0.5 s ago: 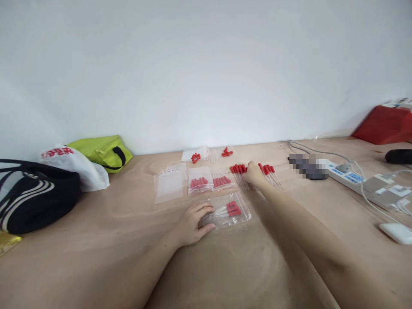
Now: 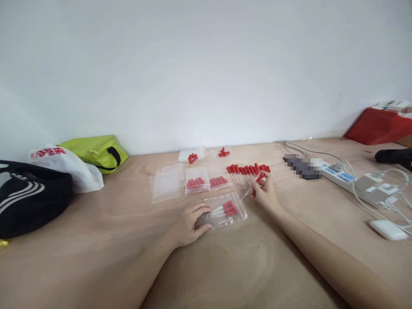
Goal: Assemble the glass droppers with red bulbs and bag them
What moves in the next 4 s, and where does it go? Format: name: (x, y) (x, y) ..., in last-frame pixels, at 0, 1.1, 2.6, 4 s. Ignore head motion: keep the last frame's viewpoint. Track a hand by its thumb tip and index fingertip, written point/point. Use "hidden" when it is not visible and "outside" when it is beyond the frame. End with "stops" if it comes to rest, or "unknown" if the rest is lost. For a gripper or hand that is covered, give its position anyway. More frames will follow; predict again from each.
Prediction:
glass dropper with red bulb: (254, 185) (223, 203) hidden hidden
glass dropper with red bulb: hidden hidden (256, 192) (222, 200)
left hand: (210, 225)/(213, 212) (209, 224)/(212, 205) (209, 224)/(219, 220) (209, 221)/(215, 206)
right hand: (253, 180)/(260, 170) (232, 195)/(232, 200) (252, 189)/(258, 178) (238, 204)/(239, 208)

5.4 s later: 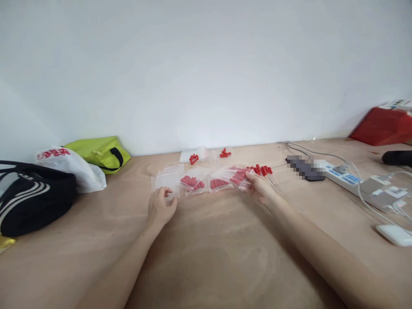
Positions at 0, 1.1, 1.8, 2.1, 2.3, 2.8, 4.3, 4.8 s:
clear zip bag: (233, 178) (220, 181) stops
clear zip bag: (167, 183) (168, 181) (170, 177) (228, 218) (230, 219) (229, 218) (227, 213) (227, 212)
glass dropper with red bulb: hidden hidden hidden hidden hidden hidden (241, 177) (256, 188)
left hand: (176, 196)/(173, 190) (165, 190)/(165, 188) (171, 191)/(173, 180) (221, 241)/(226, 214) (220, 237)/(224, 214) (220, 236)/(223, 215) (212, 226)/(217, 213) (212, 226)/(216, 215)
right hand: (247, 175)/(245, 175) (235, 202)/(236, 201) (238, 198)/(238, 200) (241, 205)/(241, 205) (241, 213)/(242, 204) (242, 214)/(245, 216) (234, 175)/(235, 172) (254, 184)/(263, 170)

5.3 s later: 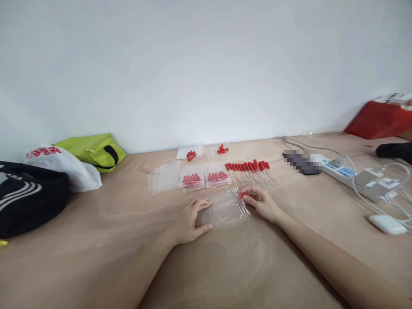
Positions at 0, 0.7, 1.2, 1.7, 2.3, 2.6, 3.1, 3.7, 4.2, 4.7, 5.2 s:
glass dropper with red bulb: (234, 200) (226, 206) (226, 206) (226, 206) (226, 206) (226, 206) (226, 206) (226, 206) (226, 206) hidden hidden
glass dropper with red bulb: hidden hidden (245, 173) (254, 182) (234, 198) (226, 205) (225, 200) (225, 200) (225, 200) hidden hidden
glass dropper with red bulb: hidden hidden hidden hidden hidden hidden (238, 174) (255, 189) (239, 197) (228, 205) (227, 206)
left hand: (210, 226)/(211, 204) (211, 227)/(213, 212) (211, 227)/(213, 212) (211, 227)/(213, 212) (210, 227)/(214, 203) (210, 227)/(215, 209) (208, 220)/(214, 214) (206, 215)/(214, 210) (207, 216)/(213, 207) (206, 216)/(215, 208) (205, 215)/(214, 211)
right hand: (242, 197)/(242, 194) (247, 178)/(245, 177) (239, 177)/(238, 177) (251, 180)/(261, 167) (239, 198)/(240, 192) (239, 198)/(237, 202) (235, 173)/(237, 169) (252, 186)/(261, 176) (248, 190)/(250, 188) (239, 202)/(240, 209) (229, 170)/(231, 168)

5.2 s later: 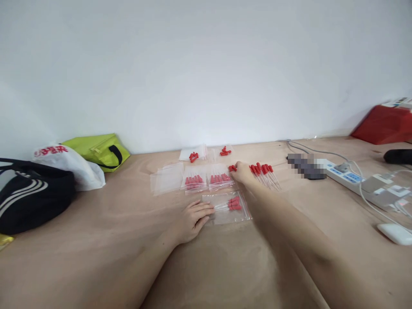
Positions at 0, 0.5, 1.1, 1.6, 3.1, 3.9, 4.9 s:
glass dropper with red bulb: (239, 173) (245, 179) (254, 188) (235, 201) hidden hidden hidden
glass dropper with red bulb: (236, 176) (236, 176) (236, 176) (236, 176) (258, 188) (254, 195) (233, 207)

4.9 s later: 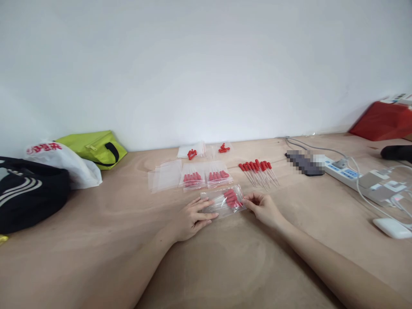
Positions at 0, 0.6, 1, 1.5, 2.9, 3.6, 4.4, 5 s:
clear zip bag: (223, 202) (227, 207) (251, 190) (225, 176) (229, 174) stops
clear zip bag: (165, 177) (165, 177) (165, 177) (164, 175) (230, 222) (226, 219) (225, 210) (225, 208)
glass dropper with red bulb: hidden hidden hidden hidden hidden hidden (265, 171) (259, 186)
left hand: (209, 221)/(218, 214) (210, 223)/(220, 216) (204, 211)/(209, 205) (171, 186)/(163, 179) (221, 237)/(225, 213) (218, 230)/(222, 208) (213, 225)/(218, 214) (210, 220)/(216, 213)
right hand: (241, 201)/(244, 204) (236, 200)/(244, 203) (260, 180)/(257, 179) (234, 171)/(236, 170) (243, 222)/(248, 223) (245, 210)/(249, 218) (257, 169)/(260, 165) (257, 181)/(264, 168)

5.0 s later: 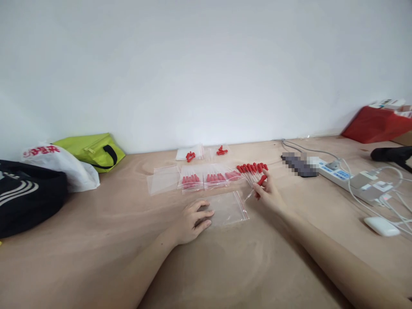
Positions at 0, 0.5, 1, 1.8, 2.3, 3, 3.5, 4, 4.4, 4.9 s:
glass dropper with red bulb: (256, 187) (259, 188) (237, 203) (234, 207) (230, 215) stops
glass dropper with red bulb: hidden hidden hidden hidden hidden (257, 173) (255, 171) (256, 191) (239, 201) (229, 209)
left hand: (209, 221)/(215, 215) (209, 222)/(214, 214) (209, 221)/(212, 199) (211, 224)/(217, 213) (210, 224)/(215, 214) (209, 224)/(213, 218) (209, 223)/(213, 218) (209, 223)/(214, 216) (209, 223)/(214, 209) (210, 224)/(214, 210)
right hand: (254, 182)/(261, 169) (257, 182)/(264, 172) (247, 195)/(243, 192) (245, 206)/(244, 203) (242, 212)/(240, 212) (249, 172)/(250, 172) (248, 170)/(251, 167) (253, 187)/(261, 175) (247, 195)/(248, 192) (238, 207)/(237, 209)

